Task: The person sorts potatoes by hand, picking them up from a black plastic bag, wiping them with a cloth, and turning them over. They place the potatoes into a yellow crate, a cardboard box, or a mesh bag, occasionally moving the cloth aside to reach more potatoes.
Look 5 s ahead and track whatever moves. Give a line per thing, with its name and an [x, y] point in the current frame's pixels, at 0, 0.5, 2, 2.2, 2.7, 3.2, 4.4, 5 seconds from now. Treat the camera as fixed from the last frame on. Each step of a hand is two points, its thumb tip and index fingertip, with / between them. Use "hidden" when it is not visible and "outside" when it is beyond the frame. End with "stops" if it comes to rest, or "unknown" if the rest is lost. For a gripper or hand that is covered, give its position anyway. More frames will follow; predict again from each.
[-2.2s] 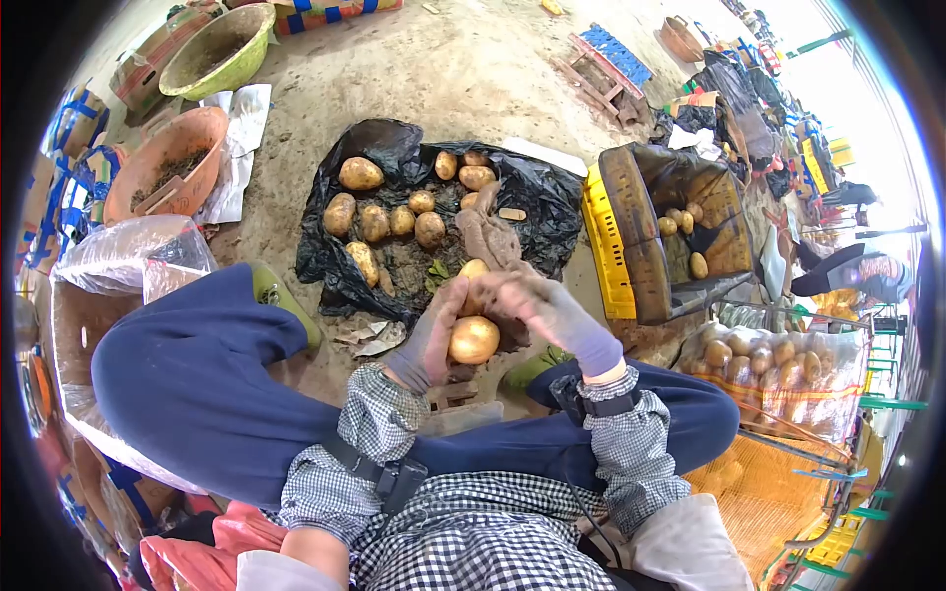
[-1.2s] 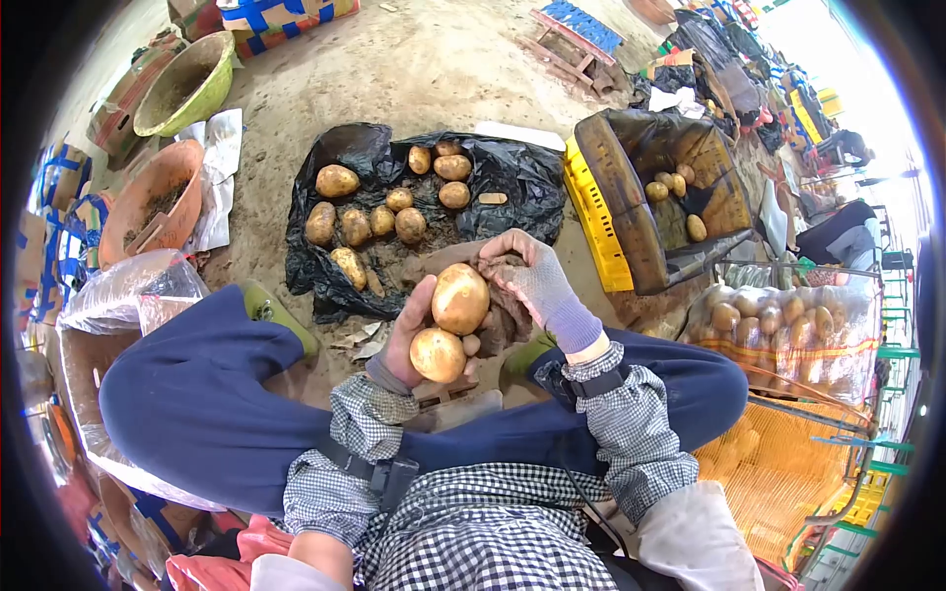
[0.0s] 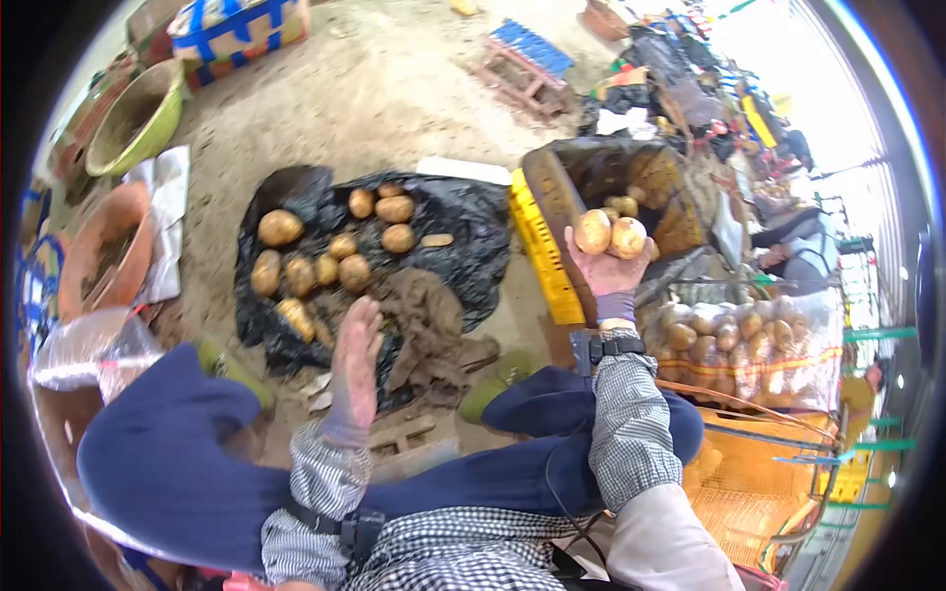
round yellow potato: [593, 232] [610, 269] hidden hidden hidden hidden hidden hidden
plump yellow potato: [627, 238] [629, 267] hidden hidden hidden hidden hidden hidden
oval yellow potato: [390, 189] [390, 189] [380, 212] [348, 305] [323, 302] [334, 315] [367, 339] [403, 398]
small oval yellow potato: [361, 202] [361, 202] [361, 202] [361, 202] [361, 202] [348, 192] [324, 283] [380, 370]
left hand: [351, 326]/[367, 297] [348, 323]/[357, 310] [339, 304]/[355, 292] [300, 301]/[344, 281] [311, 307]/[324, 283] [305, 300]/[329, 292] [325, 310]/[341, 286] [384, 371]/[381, 311]
right hand: [656, 238]/[624, 218] [625, 260]/[626, 259] [383, 200]/[358, 190] [350, 289]/[332, 247] [380, 221]/[377, 207] [353, 197]/[353, 187] [354, 268]/[349, 246] [444, 335]/[414, 305]

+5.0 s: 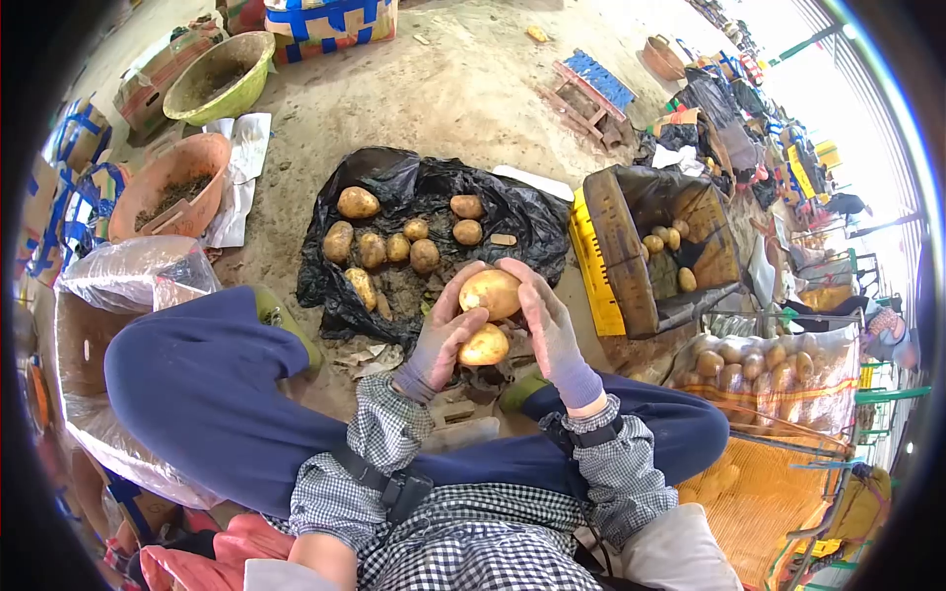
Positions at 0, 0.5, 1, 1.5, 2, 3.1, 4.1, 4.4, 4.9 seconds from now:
oval yellow potato: [482, 346] [487, 355] [473, 357] [666, 274] hidden hidden hidden hidden hidden
small oval yellow potato: [491, 294] [510, 301] [487, 319] [682, 264] [674, 256] stops
long yellow potato: [361, 287] [361, 287] [361, 287] [361, 287] [361, 287] [449, 240] [453, 280] [420, 266] [417, 272]
brown wiping cloth: [500, 372] [500, 372] [500, 372] [500, 372] [500, 372] [500, 372] [500, 372] [500, 372] [485, 315]
left hand: [478, 310]/[476, 266] [451, 287]/[486, 279] [404, 287]/[420, 268] [388, 284]/[397, 276] [407, 300]/[387, 294] [389, 276]/[388, 266] [416, 273]/[456, 261] [387, 265]/[420, 247] [381, 264]/[418, 251]
right hand: [538, 283]/[508, 264] [539, 280]/[498, 282] [501, 311]/[467, 306] [685, 262]/[679, 256] [457, 253]/[454, 242] [454, 246]/[448, 233] [501, 285]/[494, 265] [514, 308]/[521, 298] [509, 323]/[516, 320]

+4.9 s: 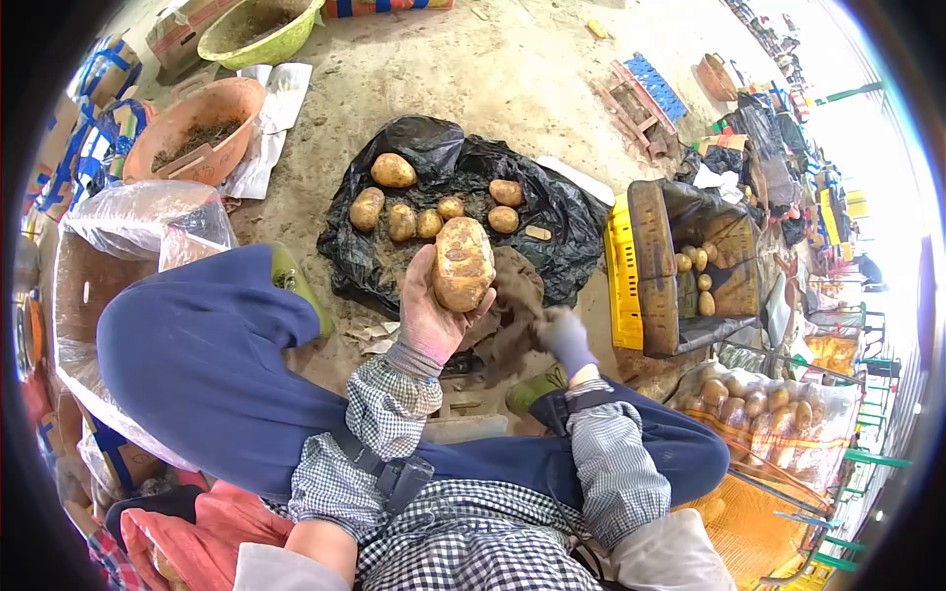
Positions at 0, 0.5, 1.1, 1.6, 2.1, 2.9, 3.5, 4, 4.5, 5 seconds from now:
long yellow potato: [463, 264] [480, 285] [486, 289] [501, 302] [492, 322] [501, 297] [501, 315] [500, 328] [491, 323] [486, 305]
brown wiping cloth: [511, 310] [553, 275] [553, 277] [525, 289] [502, 285] [551, 294] [524, 277] [509, 278] [535, 283] [525, 279]
left hand: [423, 249]/[463, 240] [455, 265]/[482, 258] [462, 266]/[488, 264] [483, 284]/[498, 265] [475, 307]/[494, 289] [470, 275]/[510, 267] [479, 291]/[511, 282] [489, 297]/[514, 283] [479, 293]/[509, 299] [467, 284]/[495, 274]
right hand: [535, 323]/[542, 320] [598, 287]/[604, 272] [593, 273]/[583, 261] [543, 296]/[525, 261] [488, 304]/[520, 258] [574, 292]/[580, 254] [541, 302]/[538, 264] [499, 310]/[511, 274] [559, 284]/[577, 255] [551, 299]/[553, 258]

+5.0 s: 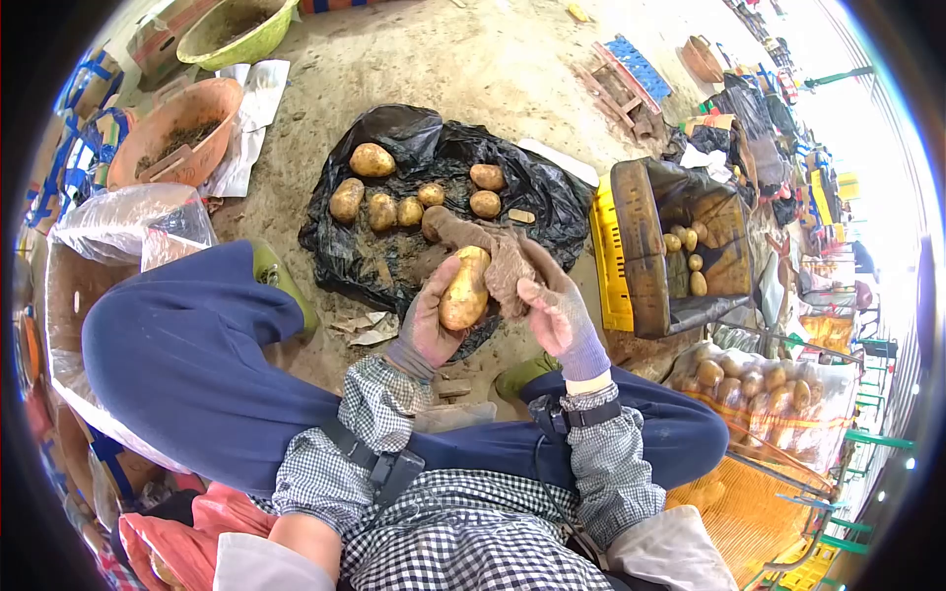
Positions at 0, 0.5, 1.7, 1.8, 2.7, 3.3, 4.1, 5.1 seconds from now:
long yellow potato: [464, 288] [463, 323] [470, 304] [478, 302] [456, 291] [435, 274] [452, 283] [459, 316]
brown wiping cloth: [498, 257] [469, 272] [481, 259] [491, 272] [488, 263] [477, 271] [485, 242] [478, 261]
left hand: [442, 266]/[471, 255] [462, 288]/[480, 282] [443, 280]/[460, 263] [449, 279]/[467, 260] [438, 258]/[476, 269] [432, 261]/[459, 254] [479, 302]/[447, 241] [435, 274]/[452, 265]
right hand: [528, 277]/[530, 237] [476, 301]/[489, 263] [491, 307]/[495, 263] [492, 292]/[500, 255] [536, 263]/[537, 240] [462, 322]/[467, 287] [472, 282]/[470, 255] [485, 280]/[489, 267]

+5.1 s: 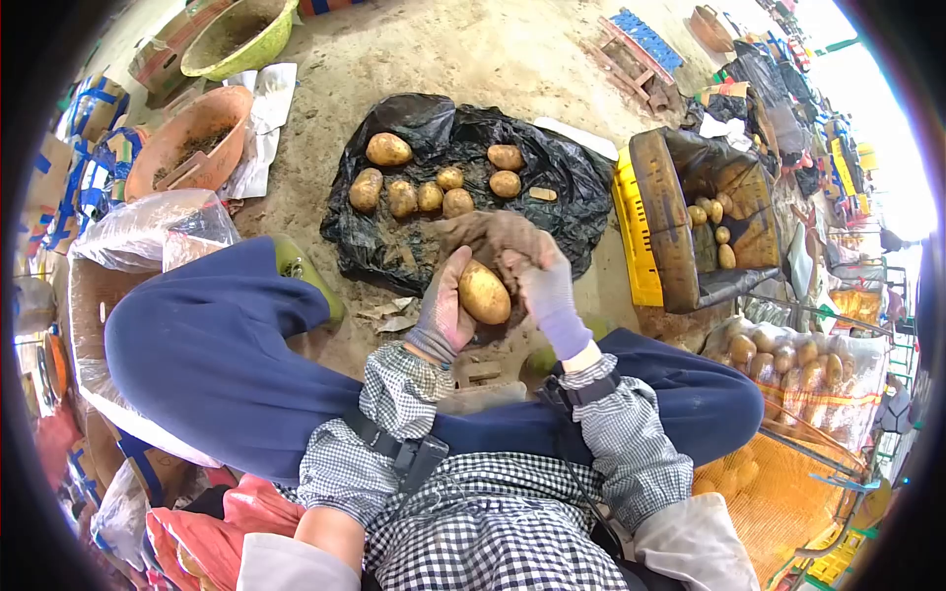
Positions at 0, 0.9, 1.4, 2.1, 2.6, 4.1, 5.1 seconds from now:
long yellow potato: [482, 293] [486, 252] [549, 224] hidden hidden hidden hidden
large blemished potato: [389, 149] [389, 149] [389, 149] [389, 149] [389, 149] [690, 195] hidden
brown wiping cloth: [503, 242] [508, 273] stops
left hand: [455, 252]/[472, 243] [425, 234]/[466, 229] [481, 240]/[506, 229] [449, 251]/[447, 249] [453, 258]/[450, 260] [483, 274]/[489, 272] [496, 278]/[498, 278]
right hand: [505, 255]/[508, 241] [533, 243]/[521, 223] [548, 236]/[559, 214] [618, 202]/[621, 192] [393, 158]/[392, 128] [734, 185]/[721, 176] [586, 183]/[584, 157]

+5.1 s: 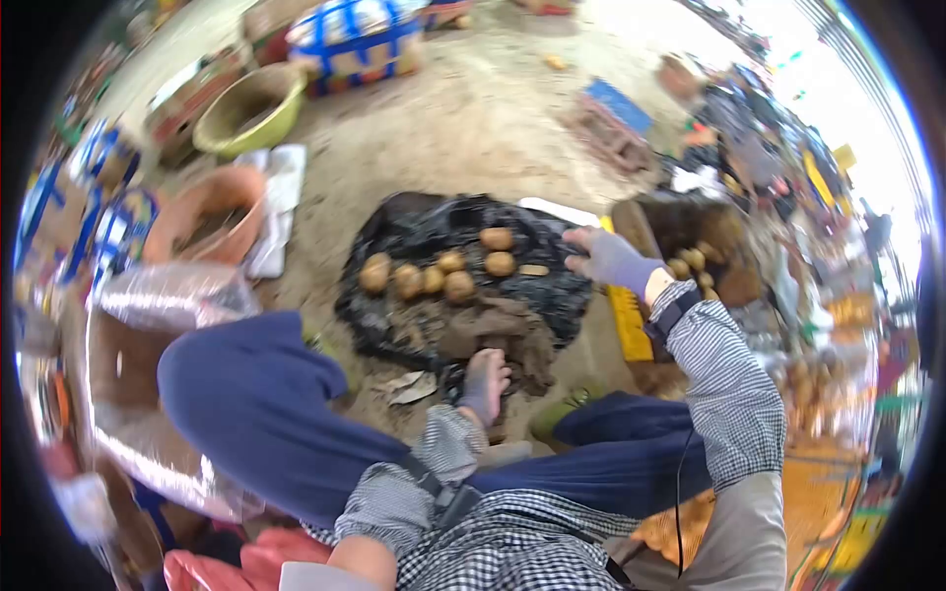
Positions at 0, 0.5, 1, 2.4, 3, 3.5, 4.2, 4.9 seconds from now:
muddy oblong potato: [375, 273] [370, 275] [383, 254] [796, 320] [312, 180] [194, 111] [217, 120] [246, 131]
muddy stubby potato: [406, 281] [406, 281] [406, 281] [406, 281] [406, 281] [406, 281] [402, 283] [513, 288]
left hand: [499, 351]/[500, 351] [506, 350]/[508, 341] [490, 332]/[488, 334] [498, 341]/[506, 350] [481, 341]/[488, 342] [477, 324]/[481, 321] [453, 336]/[436, 343] [456, 313]/[440, 299]
right hand: [569, 262]/[567, 239] [370, 274]/[348, 267] [368, 266]/[371, 232] [813, 346]/[812, 323] [317, 159]/[323, 167] [277, 75]/[271, 81] [399, 291]/[388, 264] [538, 256]/[480, 277]

